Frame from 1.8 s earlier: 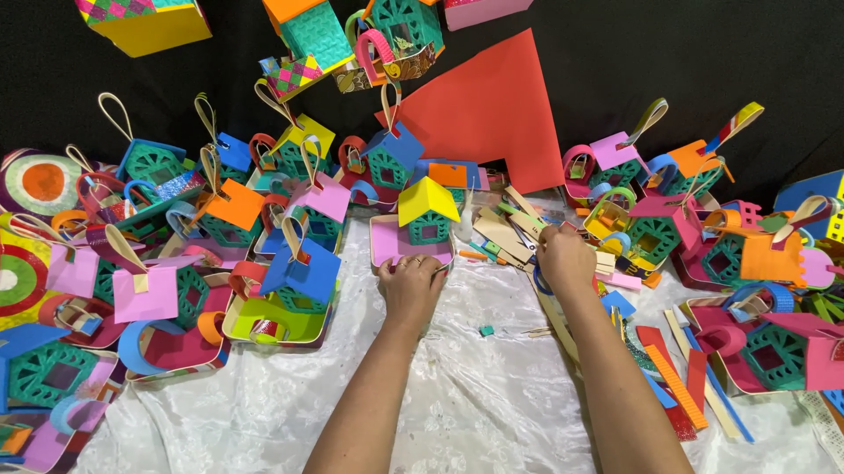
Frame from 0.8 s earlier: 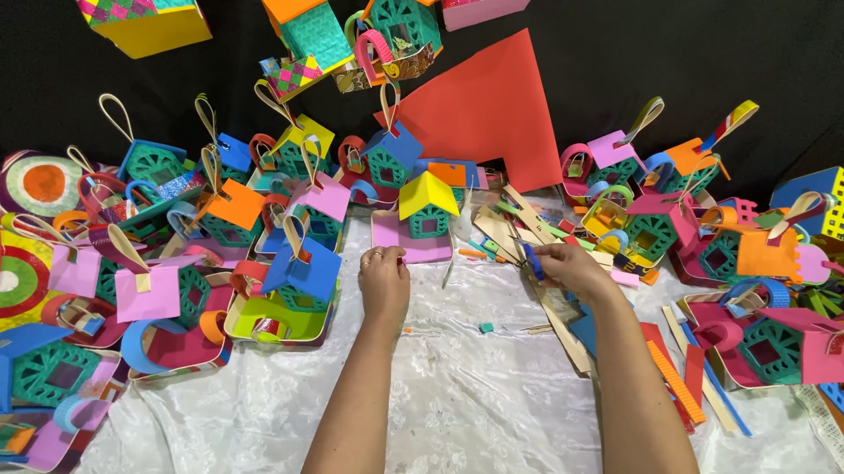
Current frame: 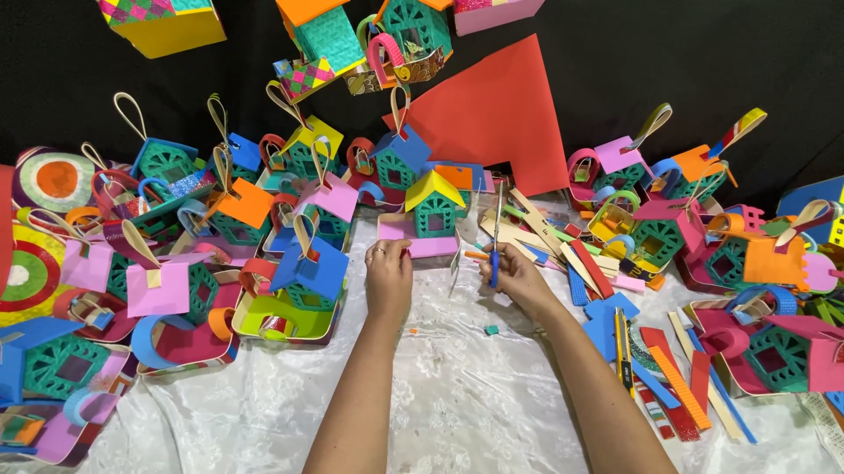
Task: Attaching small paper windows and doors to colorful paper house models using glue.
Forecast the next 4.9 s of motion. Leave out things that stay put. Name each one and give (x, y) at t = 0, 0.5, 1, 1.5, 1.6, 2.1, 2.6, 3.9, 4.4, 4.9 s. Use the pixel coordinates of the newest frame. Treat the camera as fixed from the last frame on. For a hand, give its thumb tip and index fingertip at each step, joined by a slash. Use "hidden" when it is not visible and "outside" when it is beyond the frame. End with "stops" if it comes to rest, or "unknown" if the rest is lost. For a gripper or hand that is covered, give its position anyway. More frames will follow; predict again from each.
blue-handled scissors: (496, 248) (500, 248) (473, 265) (495, 257) (496, 256) (498, 256) (482, 272) (483, 273) (482, 274) (523, 246)
left hand: (405, 258)/(410, 249) (437, 279)/(437, 274) (437, 262)/(440, 246) (447, 274)/(450, 254) (451, 272)/(452, 246) (452, 256)/(442, 252) (451, 245)/(443, 240) (450, 245)/(444, 239) (450, 245)/(443, 240) (460, 266)/(445, 251)
right hand: (478, 267)/(483, 250) (485, 262)/(486, 250) (456, 280)/(469, 249) (471, 263)/(482, 249) (472, 262)/(484, 247) (475, 264)/(481, 248) (466, 296)/(473, 273) (471, 290)/(478, 277) (471, 287)/(479, 280) (503, 258)/(524, 250)

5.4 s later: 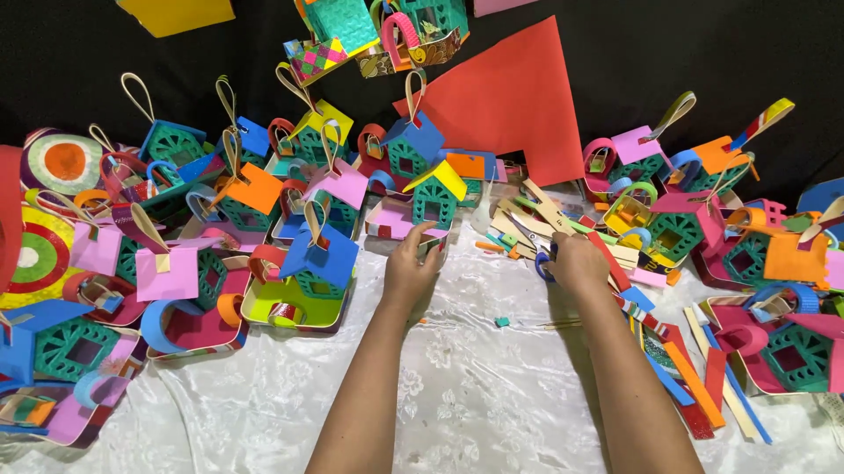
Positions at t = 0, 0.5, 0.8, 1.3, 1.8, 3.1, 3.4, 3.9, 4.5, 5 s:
yellow-roofed teal paper house on pink base: (429, 204) (443, 213) (463, 210) (458, 214) (453, 212) (449, 206) (453, 203) (448, 201) (453, 206) (447, 202)
small white glue bottle: (481, 215) (481, 215) (481, 215) (481, 215) (481, 215) (481, 215) (481, 215) (481, 215) (494, 218) (538, 175)
left hand: (434, 255)/(434, 224) (458, 257)/(454, 235) (451, 250)/(422, 216) (435, 246)/(427, 230) (434, 243)/(427, 229) (445, 240)/(446, 233) (438, 236)/(423, 206) (430, 236)/(425, 216) (433, 242)/(420, 211) (424, 234)/(400, 213)
right hand: (550, 269)/(555, 240) (473, 258)/(471, 243) (493, 242)/(491, 235) (485, 241)/(482, 226) (474, 228)/(474, 223) (472, 237)/(466, 210) (481, 225)/(484, 195) (497, 228)/(496, 204) (500, 232)/(490, 211) (536, 181)/(544, 158)

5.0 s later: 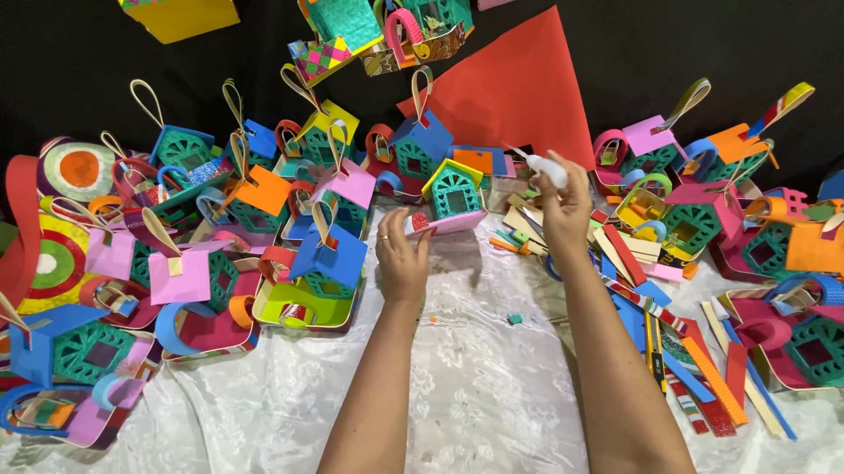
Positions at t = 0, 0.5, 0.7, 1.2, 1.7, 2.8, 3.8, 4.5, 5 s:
small white glue bottle: (546, 169) (607, 159) (592, 159) (548, 166) (539, 169) (527, 173) (535, 170) (529, 173) (521, 176)
right hand: (544, 175)/(551, 151) (634, 154)/(624, 148) (611, 151)/(605, 148) (546, 164)/(555, 146) (533, 168)/(542, 149) (521, 172)/(528, 153) (529, 168)/(537, 151) (522, 174)/(530, 154) (513, 176)/(520, 156)

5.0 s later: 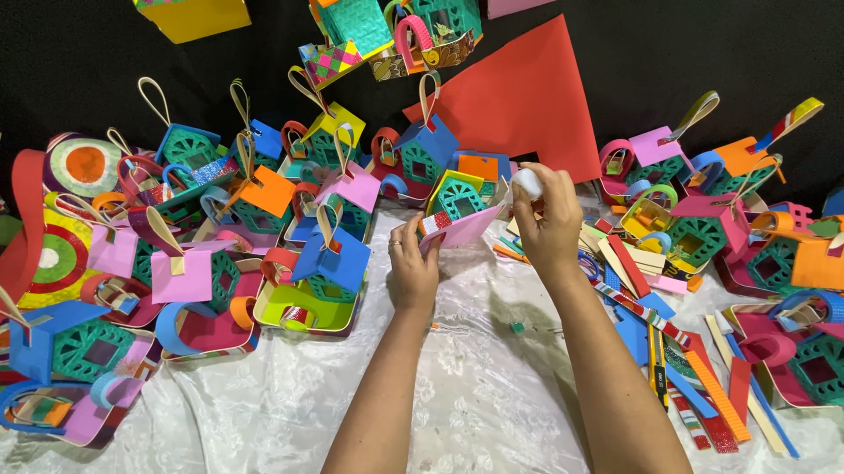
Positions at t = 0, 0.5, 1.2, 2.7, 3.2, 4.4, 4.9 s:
small white glue bottle: (526, 184) (525, 185) (528, 184) (577, 192) (531, 196) (502, 208) (502, 210)
left hand: (441, 240)/(422, 216) (442, 239)/(422, 216) (441, 240)/(421, 216) (434, 238)/(407, 214) stops
right hand: (518, 184)/(526, 164) (520, 183)/(525, 166) (523, 183)/(529, 166) (589, 193)/(591, 199) (533, 195)/(538, 197) (489, 227)/(500, 208) (528, 194)/(530, 184)

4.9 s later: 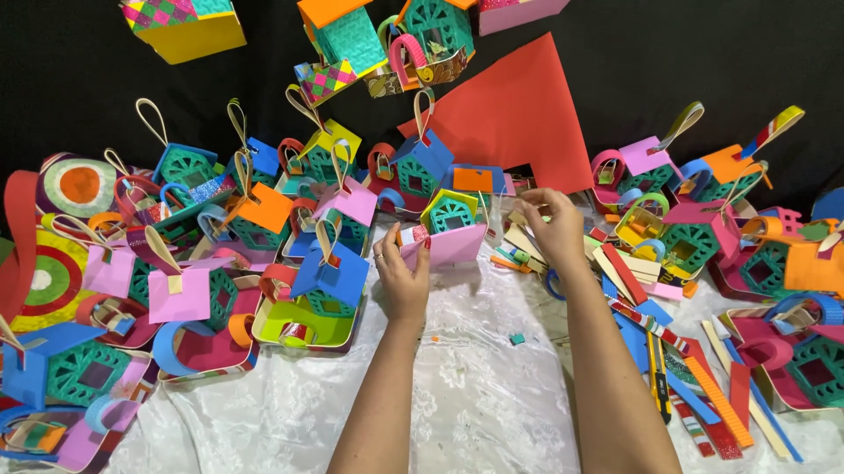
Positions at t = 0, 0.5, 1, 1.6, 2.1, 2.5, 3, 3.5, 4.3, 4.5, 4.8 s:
left hand: (428, 244)/(400, 226) (436, 248)/(430, 226) (430, 249)/(439, 239) (432, 249)/(440, 238) (434, 249)/(440, 238) (433, 249)/(439, 238) (432, 248)/(440, 238) (435, 248)/(440, 231) (441, 250)/(452, 234) stops
right hand: (523, 205)/(523, 195) (485, 218)/(486, 204) (482, 227)/(487, 208) (482, 228)/(482, 212) (478, 231)/(468, 221) (478, 233)/(467, 227) (478, 231)/(467, 224) (478, 233)/(467, 227) (492, 236)/(472, 232) (492, 237)/(471, 233) (497, 245)/(483, 236)

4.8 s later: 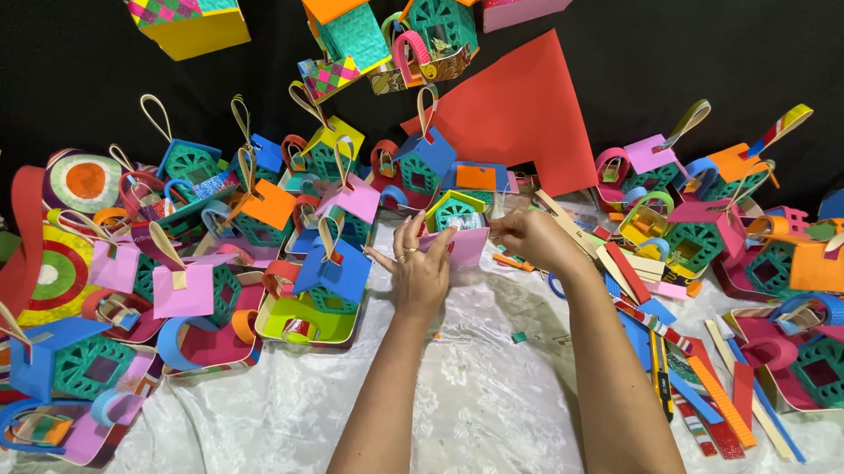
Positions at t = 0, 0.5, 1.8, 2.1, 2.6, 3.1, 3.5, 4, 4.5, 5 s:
yellow-roofed teal paper house on pink base: (456, 226) (455, 228) (455, 228) (454, 228) (455, 229) (454, 228) (454, 229) (459, 219) (451, 213) (444, 204)
left hand: (444, 249)/(455, 231) (441, 249)/(448, 227) (442, 249)/(448, 229) (442, 246)/(444, 225) (443, 242)/(438, 225) (445, 247)/(442, 226) (438, 249)/(435, 234) (445, 256)/(431, 248) (443, 252)/(429, 250) (439, 255)/(424, 233)
right hand: (502, 245)/(488, 235) (494, 245)/(485, 231) (496, 230)/(480, 218) (492, 230)/(477, 220) (494, 234)/(478, 229) (476, 243)/(468, 237) (480, 249)/(472, 223) (470, 224)/(463, 207) (473, 219)/(473, 205) (482, 204)/(487, 192)

